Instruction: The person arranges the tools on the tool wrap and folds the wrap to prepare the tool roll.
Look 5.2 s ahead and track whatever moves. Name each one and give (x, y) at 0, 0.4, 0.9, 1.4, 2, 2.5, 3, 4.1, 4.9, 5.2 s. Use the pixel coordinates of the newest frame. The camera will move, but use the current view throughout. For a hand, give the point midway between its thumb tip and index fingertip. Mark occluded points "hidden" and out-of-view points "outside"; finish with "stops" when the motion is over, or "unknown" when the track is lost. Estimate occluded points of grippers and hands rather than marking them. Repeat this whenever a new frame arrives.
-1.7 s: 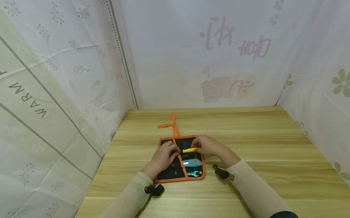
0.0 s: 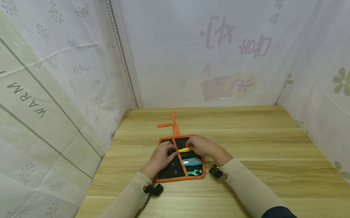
gold ratchet wrench: (215, 166) (215, 166) (215, 166) (215, 166) (215, 166) (215, 166) (215, 166) (231, 177) stops
right hand: (184, 151) (183, 151) (183, 151) (184, 151) (193, 150) (206, 155) (219, 160) (232, 177) stops

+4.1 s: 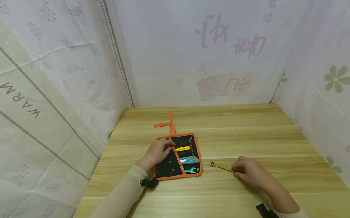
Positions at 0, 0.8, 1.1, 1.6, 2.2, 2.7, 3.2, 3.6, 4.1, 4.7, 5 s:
gold ratchet wrench: (227, 169) (227, 172) (227, 170) (225, 168) (221, 167) (217, 158) (209, 146) (202, 143) (195, 139) (189, 140) (186, 141)
right hand: (229, 174) (232, 175) (231, 174) (231, 171) (229, 170) (226, 162) (216, 150) (208, 145) (201, 141) (193, 141) (190, 142)

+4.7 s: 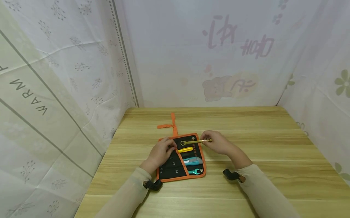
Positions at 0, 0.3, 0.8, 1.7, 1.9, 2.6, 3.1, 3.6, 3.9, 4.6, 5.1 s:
gold ratchet wrench: (196, 142) (193, 143) (191, 143) (187, 143) (187, 143) (187, 145) (190, 144) (190, 144) (189, 143) (187, 143) (184, 145)
right hand: (197, 143) (194, 143) (191, 143) (188, 142) (188, 142) (187, 145) (193, 145) (197, 144) (196, 143) (192, 142) (190, 144)

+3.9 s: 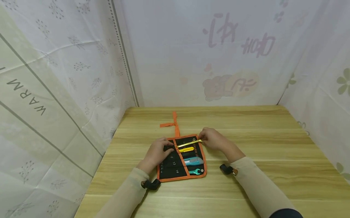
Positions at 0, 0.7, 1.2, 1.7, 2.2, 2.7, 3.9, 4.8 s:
gold ratchet wrench: (189, 143) (187, 143) (184, 145) (182, 145) (183, 145) (183, 145) (184, 145) (190, 146)
left hand: (169, 149) (170, 149) (171, 149) (171, 148) (171, 148) (170, 148) (157, 165) (162, 162)
right hand: (196, 142) (192, 141) (190, 144) (185, 145) (185, 146) (185, 145) (199, 160) (204, 163)

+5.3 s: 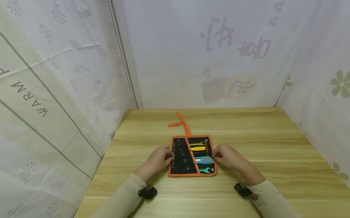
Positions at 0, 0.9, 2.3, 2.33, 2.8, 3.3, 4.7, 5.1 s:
black tool wrap with orange trim: (192, 156) (198, 151) (198, 151) (198, 151) (198, 151) (198, 149) (196, 152) (196, 153)
left hand: (170, 159) (176, 154) (181, 170) (182, 169) (180, 167) (180, 163) (181, 163) (182, 167)
right hand: (210, 160) (216, 156) (207, 172) (207, 172) (208, 170) (209, 166) stops

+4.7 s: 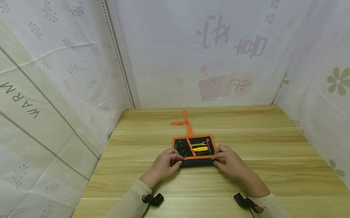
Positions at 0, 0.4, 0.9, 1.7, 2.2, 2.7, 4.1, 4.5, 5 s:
black tool wrap with orange trim: (194, 151) (194, 151) (195, 152) (195, 156) (195, 156) (195, 156) (195, 157) (196, 161) (196, 161)
yellow-handled screwdriver: (200, 149) (200, 149) (200, 153) (202, 157) (203, 156) hidden hidden hidden hidden
gold ratchet wrench: (198, 144) (198, 144) (199, 147) (199, 153) (198, 153) (198, 153) hidden hidden hidden

